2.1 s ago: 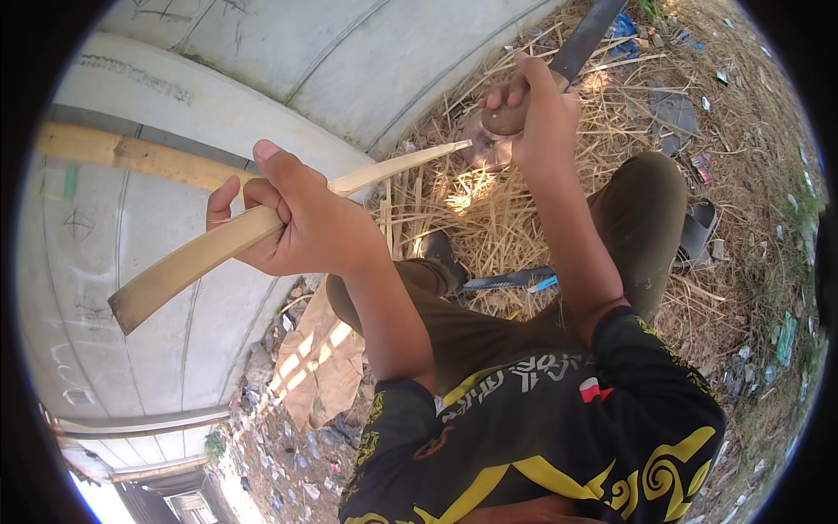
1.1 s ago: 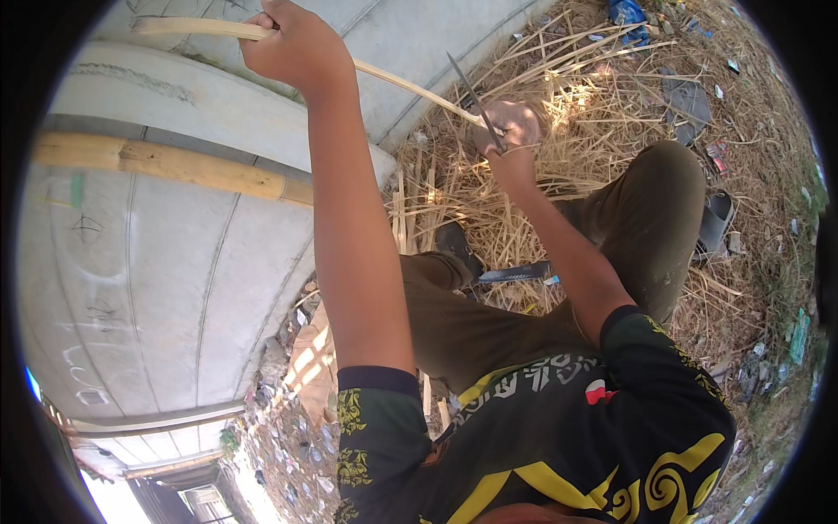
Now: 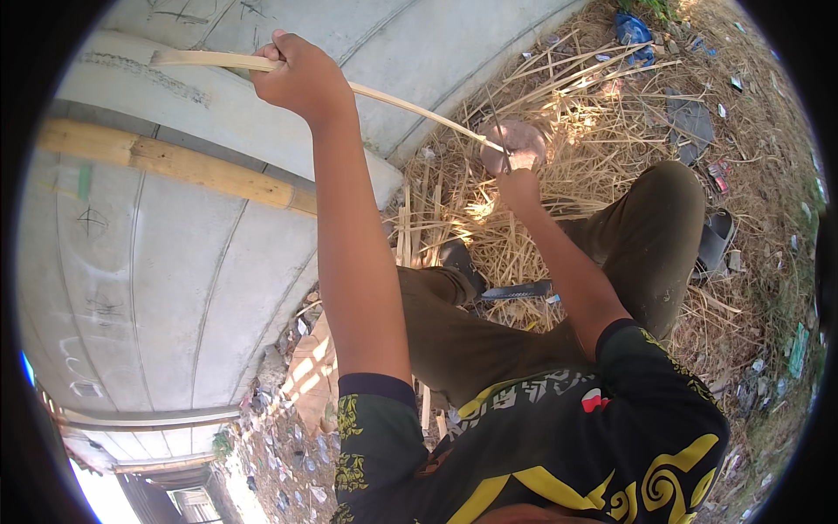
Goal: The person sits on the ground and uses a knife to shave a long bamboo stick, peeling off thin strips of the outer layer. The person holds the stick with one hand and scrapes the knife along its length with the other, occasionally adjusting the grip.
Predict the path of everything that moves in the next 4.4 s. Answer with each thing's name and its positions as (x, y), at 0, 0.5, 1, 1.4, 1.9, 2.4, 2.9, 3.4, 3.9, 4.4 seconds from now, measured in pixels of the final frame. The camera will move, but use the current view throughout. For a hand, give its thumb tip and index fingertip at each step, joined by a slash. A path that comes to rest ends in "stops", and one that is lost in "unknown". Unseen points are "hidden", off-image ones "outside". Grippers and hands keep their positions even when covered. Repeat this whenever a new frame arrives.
long bamboo strip: (361, 89) (359, 102) (366, 88) (349, 106) (349, 109) (367, 92) (363, 100) (369, 84) (365, 80) (352, 91)
machete with wooden handle: (503, 141) (504, 153) (505, 164) (507, 92) (504, 109) (484, 118) (488, 148) (514, 160) hidden hidden
left hand: (283, 36)/(287, 54) (278, 40)/(276, 59) (297, 29)/(291, 49) (283, 60)/(274, 77) (286, 64)/(274, 84) (309, 41)/(297, 61) (304, 50)/(289, 67) (312, 32)/(294, 49) (309, 36)/(293, 49) (295, 48)/(278, 64)
right hand: (492, 176)/(510, 183) (503, 208)/(516, 209) (503, 179)/(513, 189) (492, 128)/(492, 134) (493, 125)/(499, 139) (496, 164)/(509, 169) (496, 183)/(508, 186) (508, 180)/(525, 179) (514, 209)/(525, 212) (500, 205)/(511, 205)

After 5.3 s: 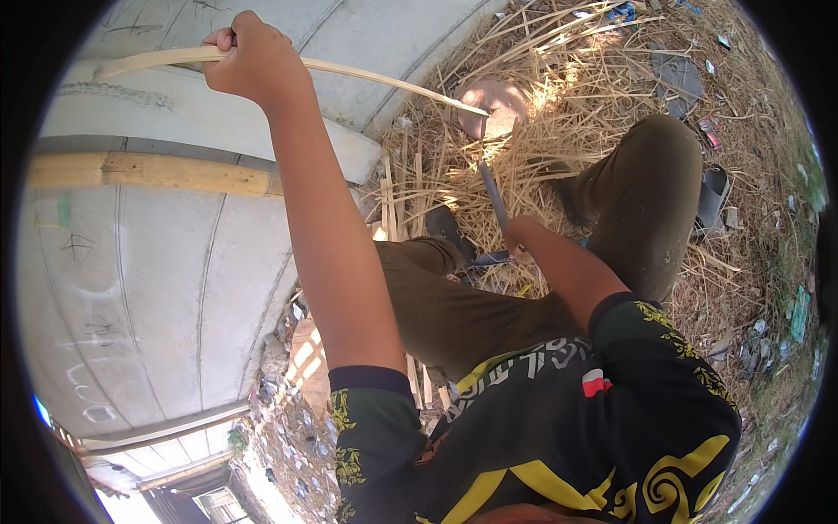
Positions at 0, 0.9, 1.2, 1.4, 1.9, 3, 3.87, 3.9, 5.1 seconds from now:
long bamboo strip: (321, 65) (303, 86) (301, 89) (300, 83) (320, 55) (308, 68) (304, 71) (306, 67) (305, 76)
machete with wooden handle: (496, 203) (491, 208) (473, 203) stops
black knife: (492, 258) (492, 250) (473, 138) (494, 125) (483, 109) (467, 71) (467, 79) (469, 69) (470, 112)
left hand: (256, 22)/(234, 44) (229, 61)/(216, 81) (228, 63)/(216, 85) (232, 57)/(219, 78) (255, 16)/(234, 34) (246, 32)/(229, 50) (245, 32)/(228, 48) (244, 34)/(226, 51) (232, 57)/(216, 77)
right hand: (514, 257)/(522, 248) (529, 248)/(527, 242) (502, 145)/(500, 142) (514, 145)/(515, 141) (487, 132)/(494, 134) (468, 100)/(479, 102) (476, 110)/(486, 113) (470, 102)/(480, 104) (474, 134)/(484, 138)

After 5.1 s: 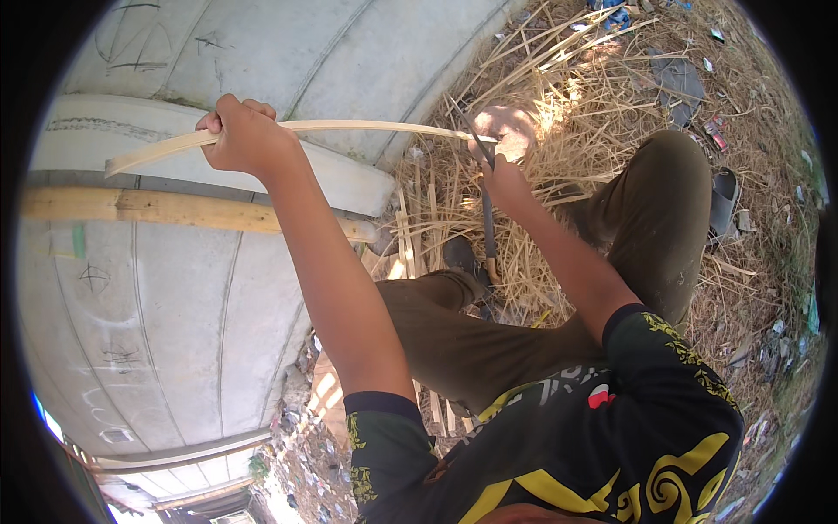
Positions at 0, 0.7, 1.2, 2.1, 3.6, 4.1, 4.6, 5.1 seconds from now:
long bamboo strip: (312, 124) (315, 115) (311, 136) (351, 229) (301, 254) (304, 233) (328, 134) (312, 136)
black knife: (479, 144) (484, 160) (489, 168) (521, 228) (520, 217) (538, 182) (491, 153) (521, 176)
left hand: (237, 107)/(223, 128) (242, 92)/(227, 113) (235, 118)/(222, 146) (254, 288)/(265, 278) (214, 305)/(255, 331) (210, 291)/(263, 250) (185, 119)/(250, 116) (174, 158)/(240, 136)
right hand: (485, 166)/(495, 169) (496, 181)/(504, 180) (495, 197)/(502, 195) (576, 275)/(582, 270) (538, 247)/(544, 241) (533, 212)/(539, 216) (499, 182)/(509, 194) (516, 192)/(523, 203)

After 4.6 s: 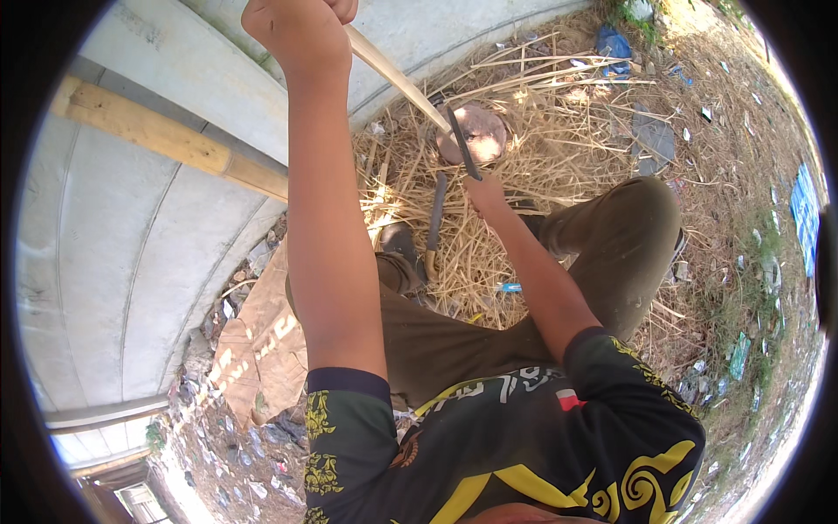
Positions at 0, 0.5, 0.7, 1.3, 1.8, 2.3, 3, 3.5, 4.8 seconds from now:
long bamboo strip: (373, 56) (349, 52) (327, 67) (315, 83) (311, 92) (311, 97) (373, 74) (361, 59) (390, 32)
black knife: (463, 148) (483, 178) (478, 110) (499, 88) (470, 90) (462, 144) (496, 113) (487, 102) (488, 91)
left hand: outside/(293, 2) (187, 7)/(265, 22) (158, 36)/(240, 41) (137, 74)/(219, 72) (133, 91)/(214, 85) (131, 109)/(212, 97) (188, 53)/(283, 60) (186, 27)/(270, 37) outside
right hand: (466, 177)/(472, 191) (477, 191)/(481, 204) (474, 132)/(476, 152) (484, 108)/(483, 130) (469, 122)/(473, 136) (464, 177)/(467, 189) (488, 116)/(491, 127) (486, 127)/(488, 141) (485, 113)/(480, 117)

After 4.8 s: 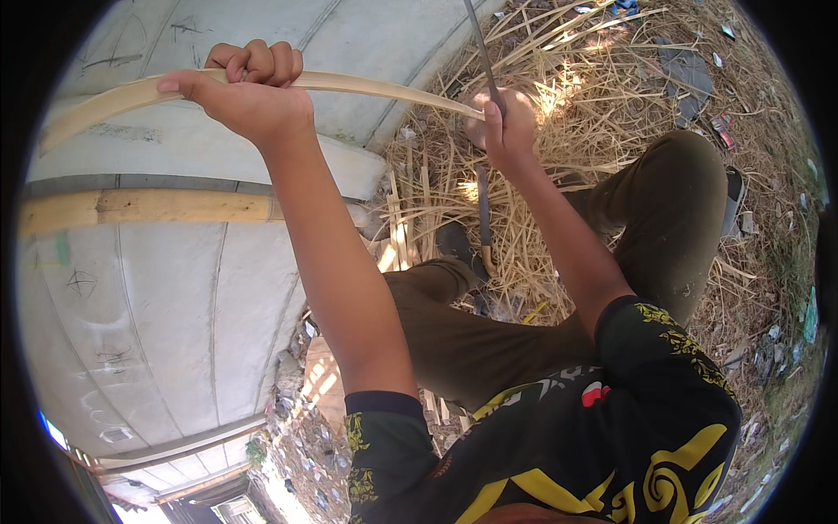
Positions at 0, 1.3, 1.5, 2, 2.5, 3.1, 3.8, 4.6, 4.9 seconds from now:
long bamboo strip: (322, 81) (309, 101) (301, 118) (305, 122) (309, 134) (304, 143) (317, 161) (327, 155) (338, 117)
black knife: (488, 73) (511, 147) (507, 140) (507, 149) (508, 150) (508, 158) (503, 133) (473, 56) (488, 41)
left hand: (145, 107)/(233, 84) (141, 152)/(211, 125) (145, 170)/(205, 142) (152, 166)/(210, 152) (154, 188)/(208, 172) (160, 197)/(212, 180) (115, 318)/(167, 279) (166, 250)/(232, 201) (165, 197)/(250, 149)
right hand: (486, 103)/(487, 105) (515, 167)/(522, 186) (502, 155)/(509, 179) (504, 157)/(515, 179) (509, 167)/(518, 186) (511, 177)/(520, 199) (508, 156)/(515, 176) (484, 84)/(487, 102) (498, 87)/(493, 110)

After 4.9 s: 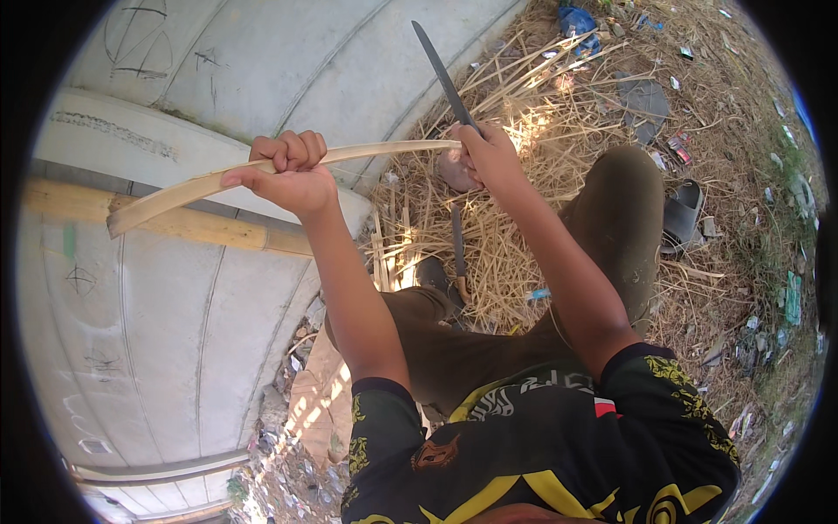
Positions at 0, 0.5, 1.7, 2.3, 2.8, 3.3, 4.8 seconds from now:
long bamboo strip: (338, 153) (361, 215) (298, 263) (303, 273) (286, 260) (295, 259) (312, 270)
black knife: (452, 94) (482, 123) (450, 161) (523, 80) (528, 66) (587, 91) (414, 198)
left hand: (209, 191)/(272, 170) (253, 273)/(315, 232) (83, 192)/(202, 152) (86, 201)/(205, 155) (88, 235)/(179, 177) (96, 200)/(192, 160) (123, 206)/(210, 175)
right hand: (459, 131)/(456, 150) (491, 160)/(491, 177) (482, 199)/(495, 233) (545, 135)/(524, 182) (532, 127)/(513, 170) (569, 130)/(536, 163) (465, 203)/(475, 237)

